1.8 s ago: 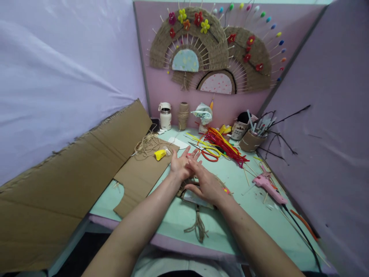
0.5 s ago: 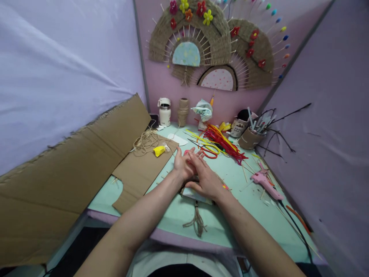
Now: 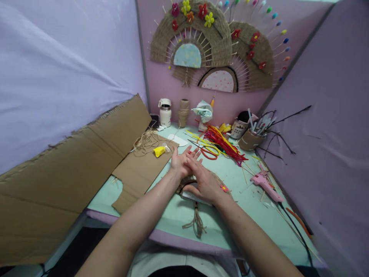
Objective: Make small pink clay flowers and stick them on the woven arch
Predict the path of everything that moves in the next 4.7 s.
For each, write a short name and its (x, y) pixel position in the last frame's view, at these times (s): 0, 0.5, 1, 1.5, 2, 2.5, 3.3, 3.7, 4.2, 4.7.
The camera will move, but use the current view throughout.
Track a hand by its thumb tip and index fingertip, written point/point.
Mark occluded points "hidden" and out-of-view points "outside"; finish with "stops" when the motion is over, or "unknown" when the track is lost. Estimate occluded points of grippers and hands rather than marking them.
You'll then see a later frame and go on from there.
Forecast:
small pink clay piece: (187, 153) (188, 153) hidden hidden hidden hidden hidden hidden hidden (209, 156)
left hand: (174, 145)/(191, 145) (173, 145)/(191, 144) (176, 145)/(195, 142) (175, 144)/(193, 142) (176, 144)/(194, 142) (177, 144)/(196, 144) (179, 145)/(199, 144) (175, 145)/(192, 143) (179, 146)/(196, 144) (181, 144)/(200, 144)
right hand: (183, 189)/(187, 157) (184, 187)/(187, 157) (184, 183)/(190, 153) (186, 183)/(192, 154) (186, 182)/(191, 153) (184, 183)/(190, 154) (191, 175)/(197, 150) (188, 180)/(193, 153) (190, 175)/(195, 151) (214, 156)/(210, 159)

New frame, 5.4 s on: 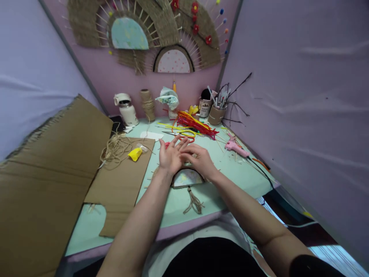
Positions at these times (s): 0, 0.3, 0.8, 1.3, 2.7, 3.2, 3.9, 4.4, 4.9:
small pink clay piece: (203, 144) (209, 145) (203, 152) (200, 155) hidden hidden hidden hidden hidden
left hand: (160, 137)/(180, 135) (160, 137)/(174, 135) (161, 137)/(173, 135) (161, 137)/(173, 136) (162, 137)/(173, 136) (162, 137)/(173, 137) (161, 137)/(172, 136) (148, 138)/(144, 134) (172, 149)/(166, 137)
right hand: (184, 152)/(181, 152) (209, 147)/(207, 145) (204, 156)/(200, 153) (201, 155)/(199, 155) (206, 156)/(201, 151) (204, 160)/(199, 154) (203, 160)/(200, 151) (203, 156)/(199, 146) (196, 151)/(191, 144)

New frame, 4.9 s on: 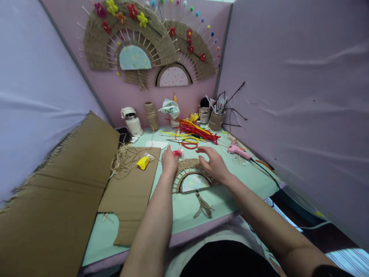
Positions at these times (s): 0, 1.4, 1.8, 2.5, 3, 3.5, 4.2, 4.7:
lump of pink clay: (178, 154) (182, 148) (181, 145) (177, 154) stops
left hand: (177, 155)/(171, 145) (184, 149)/(184, 147) (182, 149)/(184, 148) (173, 152)/(175, 149) (172, 151)/(174, 151) (172, 154)/(175, 154) (169, 144)/(165, 146) (164, 151)/(162, 147)
right hand: (201, 156)/(196, 150) (183, 146)/(183, 147) (182, 147)/(183, 146) (190, 142)/(191, 142) (189, 148)/(190, 147) (187, 150)/(189, 150) (177, 148)/(175, 146) (176, 150)/(172, 151)

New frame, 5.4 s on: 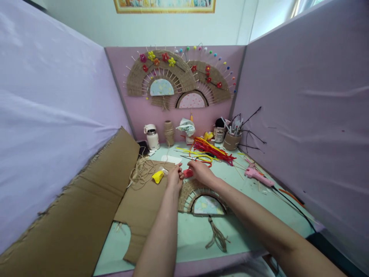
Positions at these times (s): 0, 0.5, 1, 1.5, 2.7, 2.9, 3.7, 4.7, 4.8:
left hand: (180, 163)/(181, 163) (188, 173)/(190, 170) (188, 173)/(191, 170) (187, 172)/(189, 168) (169, 161)/(181, 154) (166, 162)/(180, 154) (170, 163)/(180, 156) (169, 162)/(186, 155) (168, 163)/(184, 155)
right hand: (193, 168)/(188, 166) (194, 169)/(189, 168) (196, 169)/(189, 165) (195, 169)/(190, 165) (183, 185)/(178, 167) (184, 183)/(181, 165) (186, 181)/(184, 162) (184, 192)/(181, 169) (184, 197)/(179, 172)

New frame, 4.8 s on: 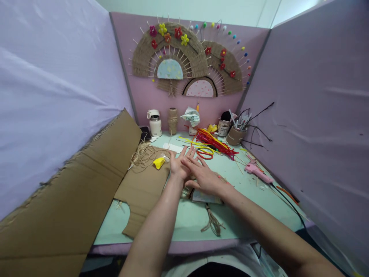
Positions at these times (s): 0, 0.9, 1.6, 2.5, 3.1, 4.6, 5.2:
left hand: (169, 149)/(186, 144) (171, 150)/(187, 144) (174, 151)/(191, 146) (177, 150)/(194, 146) (185, 145)/(198, 147) (207, 159)/(206, 161) (188, 149)/(184, 148)
right hand: (183, 183)/(181, 159) (186, 189)/(185, 160) (187, 179)/(190, 153) (200, 165)/(197, 151) (200, 159)/(200, 160) (206, 160)/(206, 160) (196, 156)/(196, 158)

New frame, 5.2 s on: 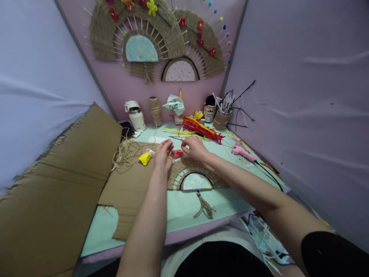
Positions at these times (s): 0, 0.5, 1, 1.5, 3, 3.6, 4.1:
left hand: (172, 140)/(168, 140) (170, 140)/(166, 141) (168, 140)/(166, 142) (168, 142)/(167, 142) (173, 151)/(170, 145) (158, 139)/(171, 136) (153, 140)/(170, 134)
right hand: (183, 147)/(183, 149) (178, 150)/(181, 152) (182, 150)/(177, 151) (185, 149)/(180, 150) (188, 149)/(183, 147) (179, 156)/(174, 140) (176, 164)/(172, 147)

